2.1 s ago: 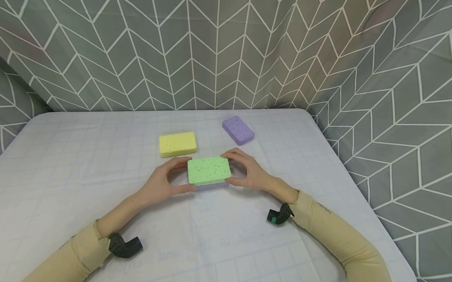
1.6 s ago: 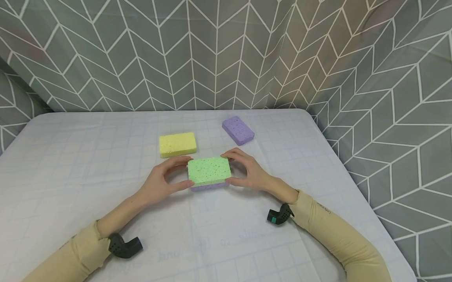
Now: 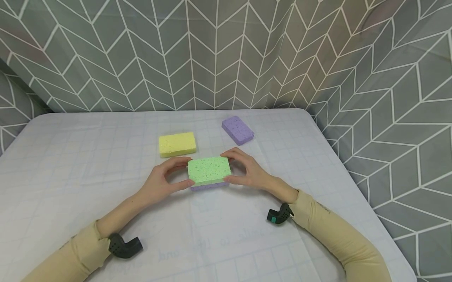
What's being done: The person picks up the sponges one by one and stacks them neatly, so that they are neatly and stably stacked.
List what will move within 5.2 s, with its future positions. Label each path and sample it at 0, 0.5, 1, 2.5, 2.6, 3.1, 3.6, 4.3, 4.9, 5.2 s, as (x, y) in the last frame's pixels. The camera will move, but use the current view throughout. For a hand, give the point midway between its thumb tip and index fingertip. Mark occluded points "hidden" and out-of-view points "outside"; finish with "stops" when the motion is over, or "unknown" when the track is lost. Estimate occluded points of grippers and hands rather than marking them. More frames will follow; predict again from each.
right hand: (221, 168) (221, 168) (221, 167) (229, 153) (230, 152) (234, 147) (238, 145) (241, 141) (246, 138) (248, 136)

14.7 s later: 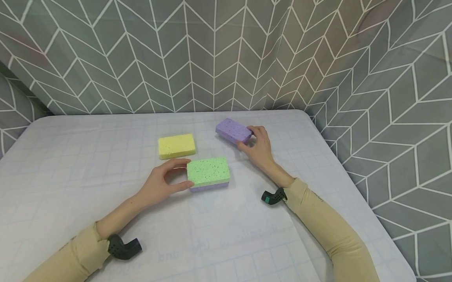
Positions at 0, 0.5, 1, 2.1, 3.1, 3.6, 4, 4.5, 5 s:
purple sponge: (234, 132) (233, 132) (231, 133) hidden (228, 135) (227, 136) (226, 137) stops

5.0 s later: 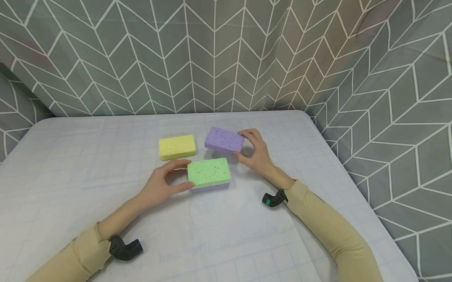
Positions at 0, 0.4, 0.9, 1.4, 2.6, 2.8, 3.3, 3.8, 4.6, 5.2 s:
purple sponge: (225, 140) (224, 142) (224, 142) (224, 143) (222, 142) (221, 144) (221, 146) (216, 152) (214, 155) (213, 156)
right hand: (235, 143) (236, 145) (236, 145) (236, 145) (234, 144) (234, 145) (233, 147) (228, 151) (226, 154) (225, 155)

